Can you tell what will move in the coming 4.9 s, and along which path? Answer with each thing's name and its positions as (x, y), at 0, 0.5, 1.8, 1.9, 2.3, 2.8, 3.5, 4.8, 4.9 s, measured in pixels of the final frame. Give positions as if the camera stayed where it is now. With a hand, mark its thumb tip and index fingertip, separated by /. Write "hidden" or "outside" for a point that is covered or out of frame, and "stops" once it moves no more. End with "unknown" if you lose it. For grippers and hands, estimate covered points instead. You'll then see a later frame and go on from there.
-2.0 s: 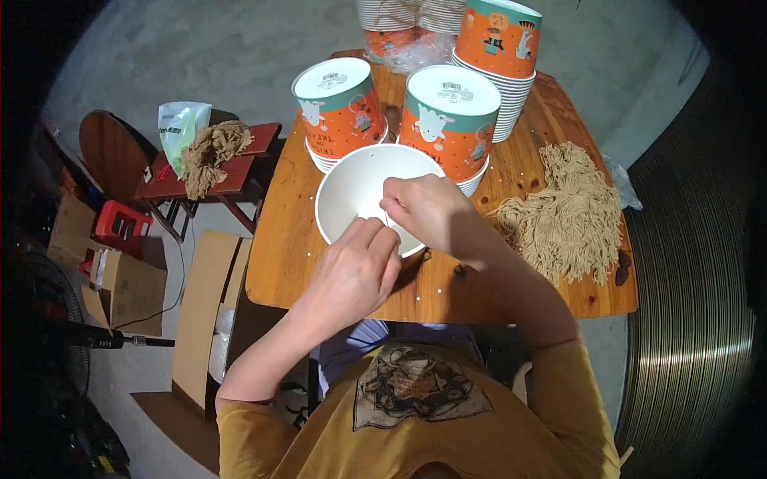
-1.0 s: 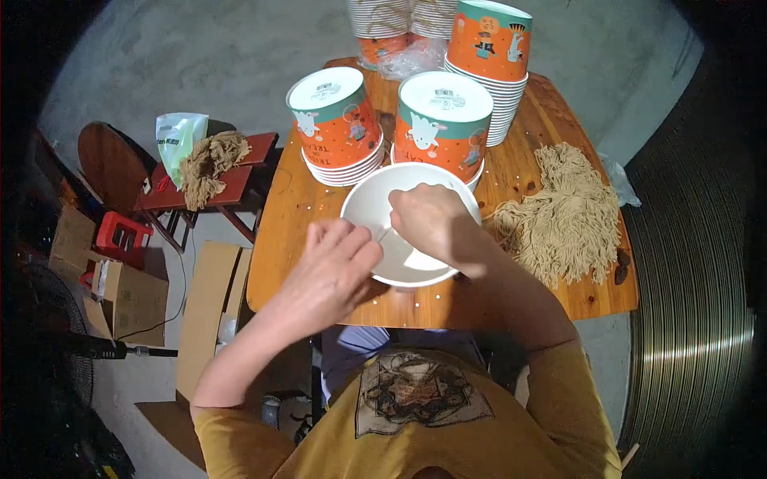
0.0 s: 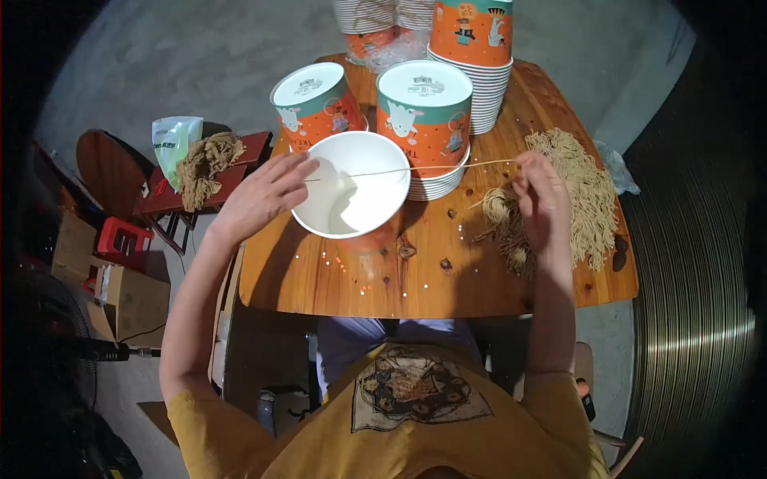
orange Halloween paper bucket: (352, 187) (350, 186) (354, 189) (353, 189) (345, 193) (347, 194) (344, 198) (341, 207) (342, 207)
piece of tan twine: (431, 168) (413, 182) (398, 189) (395, 189) (388, 185) (390, 187) (394, 194) (379, 200) (381, 199)
left hand: (291, 200)/(298, 190) (437, 225)/(438, 210) (347, 215)/(359, 182) (341, 215)/(355, 181) (342, 223)/(358, 189) (363, 220)/(374, 194) (373, 210)/(376, 203) (393, 213)/(387, 203) (393, 214)/(386, 204)
right hand: (532, 162)/(518, 157) (419, 201)/(424, 197) (409, 221)/(416, 214) (403, 216)/(411, 206) (393, 208)/(397, 199) (397, 210)/(399, 203) (407, 219)/(410, 214) (388, 210)/(394, 201) (388, 209)/(393, 200)

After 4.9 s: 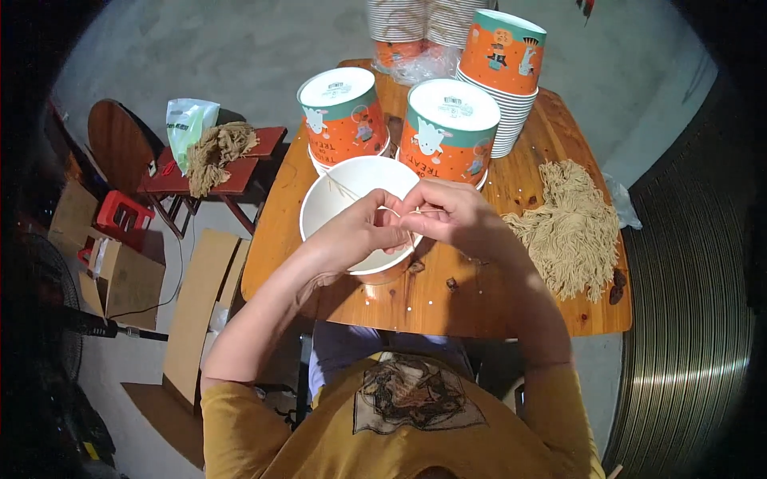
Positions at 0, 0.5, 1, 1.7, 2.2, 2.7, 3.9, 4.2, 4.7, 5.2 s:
orange Halloween paper bucket: (362, 218) (367, 217) (374, 217) (370, 213) (369, 207) (370, 208) (380, 212) stops
piece of tan twine: (399, 214) (408, 215) (426, 217) (421, 216) (425, 214) (425, 211) (423, 220) (437, 220) (441, 215) (438, 227)
left hand: (409, 230)/(403, 219) (412, 227)/(408, 208) (419, 222)/(422, 209) (423, 229)/(427, 201) (418, 219)/(422, 198) (413, 222)/(415, 212) (428, 221)/(428, 217) (434, 226)/(431, 228) (435, 225)/(433, 228) (430, 229)/(437, 222)
right hand: (407, 225)/(411, 217) (413, 221)/(418, 211) (439, 240)/(443, 234) (423, 214)/(428, 212) (434, 224)/(436, 216) (437, 209)/(441, 208) (429, 218)/(428, 210) (434, 203)/(436, 194) (442, 237)/(452, 230) (444, 234)/(449, 230)

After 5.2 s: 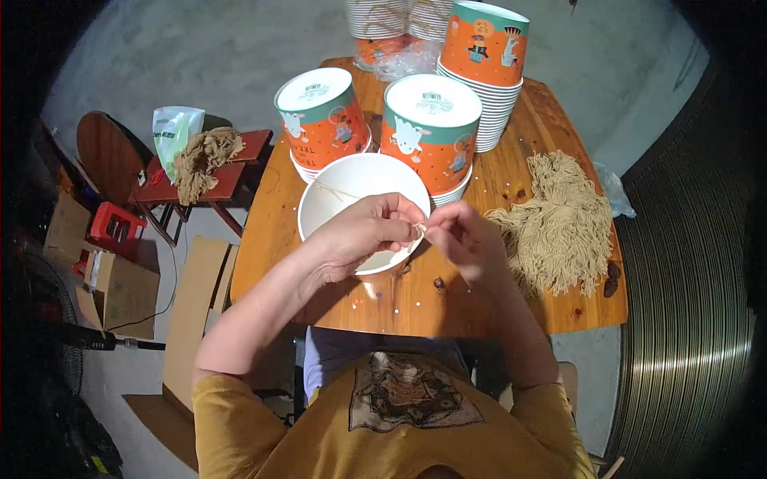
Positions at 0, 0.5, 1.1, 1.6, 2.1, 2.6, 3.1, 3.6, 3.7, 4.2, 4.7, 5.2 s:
orange Halloween paper bucket: (364, 216) (375, 213) (378, 211) (377, 212) (384, 210) (386, 211) (390, 208) (393, 210) (398, 209) (398, 209) (403, 212) (364, 220)
piece of tan twine: (422, 228) (417, 226) (418, 228) (418, 227) (422, 224) (422, 222) (430, 234) (436, 234) (432, 229) (434, 234) (436, 218) (385, 210)
left hand: (413, 230)/(421, 222) (414, 235)/(413, 217) (409, 231)/(405, 223) (408, 230)/(405, 225) (418, 233)/(415, 202) (418, 231)/(413, 203) (418, 233)/(418, 226) (422, 235)/(417, 225) (424, 235)/(416, 228) (422, 232)/(411, 224) (419, 265)/(399, 248) (387, 273)/(371, 265)
right hand: (428, 234)/(433, 230) (425, 235)/(432, 227) (426, 233)/(434, 230) (425, 236)/(432, 230) (429, 231)/(432, 226) (430, 234)/(435, 223) (440, 229)/(439, 239) (443, 220)/(435, 233) (435, 227)/(433, 229) (439, 240)/(448, 233) (467, 245)/(469, 237) (396, 226)/(397, 220)

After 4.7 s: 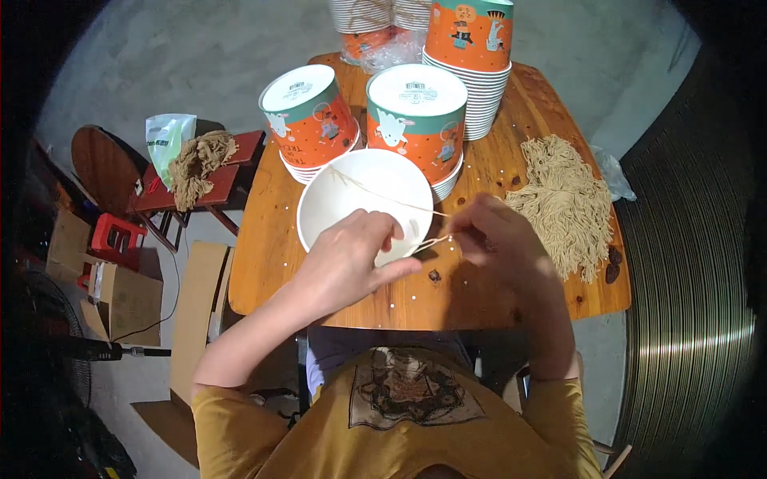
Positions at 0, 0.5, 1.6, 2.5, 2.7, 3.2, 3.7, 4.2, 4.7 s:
orange Halloween paper bucket: (364, 210) (333, 220) (256, 152) (293, 85) (297, 105) stops
orange Halloween paper bucket: (415, 122) (415, 122) (415, 122) (415, 122) (415, 122) (406, 125) (422, 95) (439, 120) (350, 192)
piece of tan twine: (424, 210) (372, 205) hidden hidden hidden hidden hidden hidden hidden
left hand: (409, 260)/(388, 242) (375, 269)/(360, 262) (243, 105)/(252, 95) (285, 104)/(261, 77) (295, 138)/(268, 108) (405, 193)/(354, 138) (416, 189)/(376, 142) (356, 182)/(355, 141) (354, 237)/(349, 227)
right hand: (458, 236)/(459, 228) (383, 220)/(384, 215) (333, 121)/(321, 96) (339, 50)/(355, 38) (383, 112)/(400, 95) (407, 116)/(417, 108) (434, 79)/(449, 72) (553, 159)/(554, 155) (486, 206)/(489, 204)

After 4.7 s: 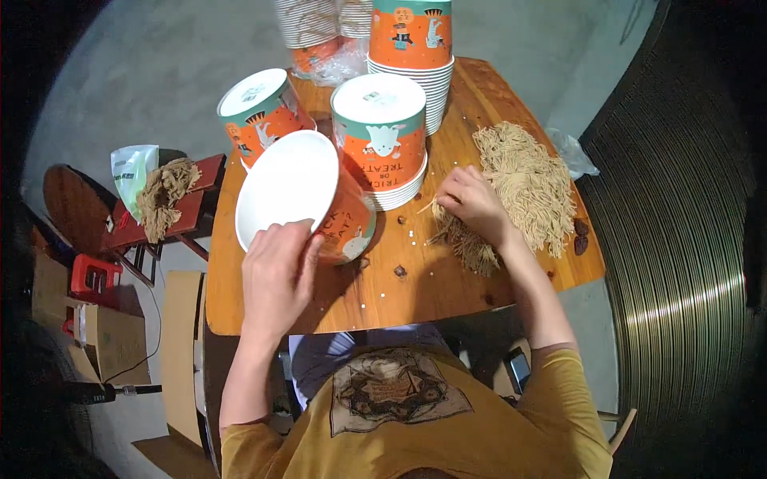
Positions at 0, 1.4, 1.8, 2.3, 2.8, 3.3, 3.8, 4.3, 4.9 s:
orange Halloween paper bucket: (307, 199) (277, 212) (252, 226) (245, 230) (246, 230) (260, 229) (267, 235) (287, 235) (294, 230)
piece of tan twine: (428, 207) (358, 221) (306, 225) (292, 226) (301, 228) (334, 232) (330, 226) (346, 235) (359, 215)
left hand: (315, 241)/(309, 232) (338, 224)/(327, 205) (264, 256)/(269, 212) (266, 262)/(271, 218) (272, 262)/(278, 220) (311, 231)/(308, 234) (317, 198)/(319, 207) (347, 231)/(352, 226) (362, 229)/(370, 223)
right hand: (443, 198)/(446, 195) (366, 230)/(369, 226) (312, 232)/(317, 229) (300, 232)/(301, 226) (304, 230)/(304, 226) (327, 233)/(334, 229) (348, 259)/(350, 249) (338, 234)/(348, 240) (351, 188)/(352, 196)

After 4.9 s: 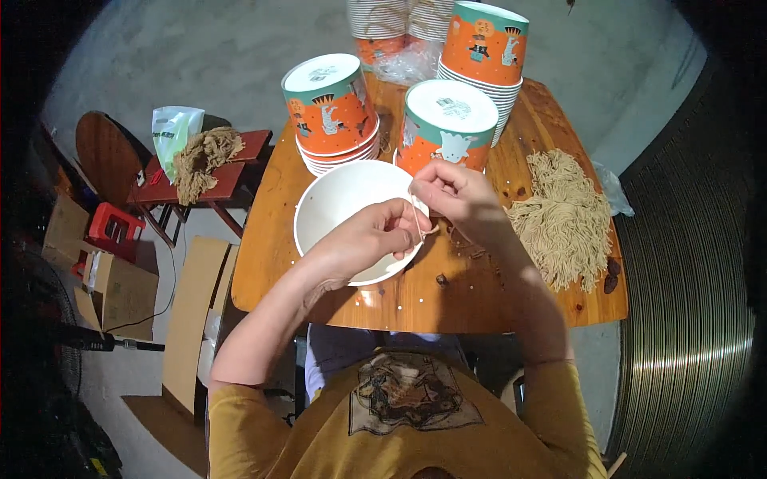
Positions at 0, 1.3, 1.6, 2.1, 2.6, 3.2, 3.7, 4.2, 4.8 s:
piece of tan twine: (417, 218) (421, 238) (436, 222) (429, 229) (429, 232) (429, 237) (428, 239) (431, 231) (435, 226)
left hand: (418, 232)/(426, 228) (418, 237)/(425, 226) (418, 233)/(419, 224) (416, 244)/(416, 219) (416, 245)/(418, 225) (412, 237)/(407, 229) (409, 235)/(404, 230) (423, 245)/(422, 220) (414, 238)/(418, 228)
right hand: (415, 189)/(414, 198) (419, 255)/(430, 247) (449, 235)/(450, 227) (427, 244)/(433, 232) (425, 240)/(433, 238) (428, 245)/(440, 244) (426, 247)/(435, 241) (435, 237)/(438, 240) (434, 236)/(442, 238)

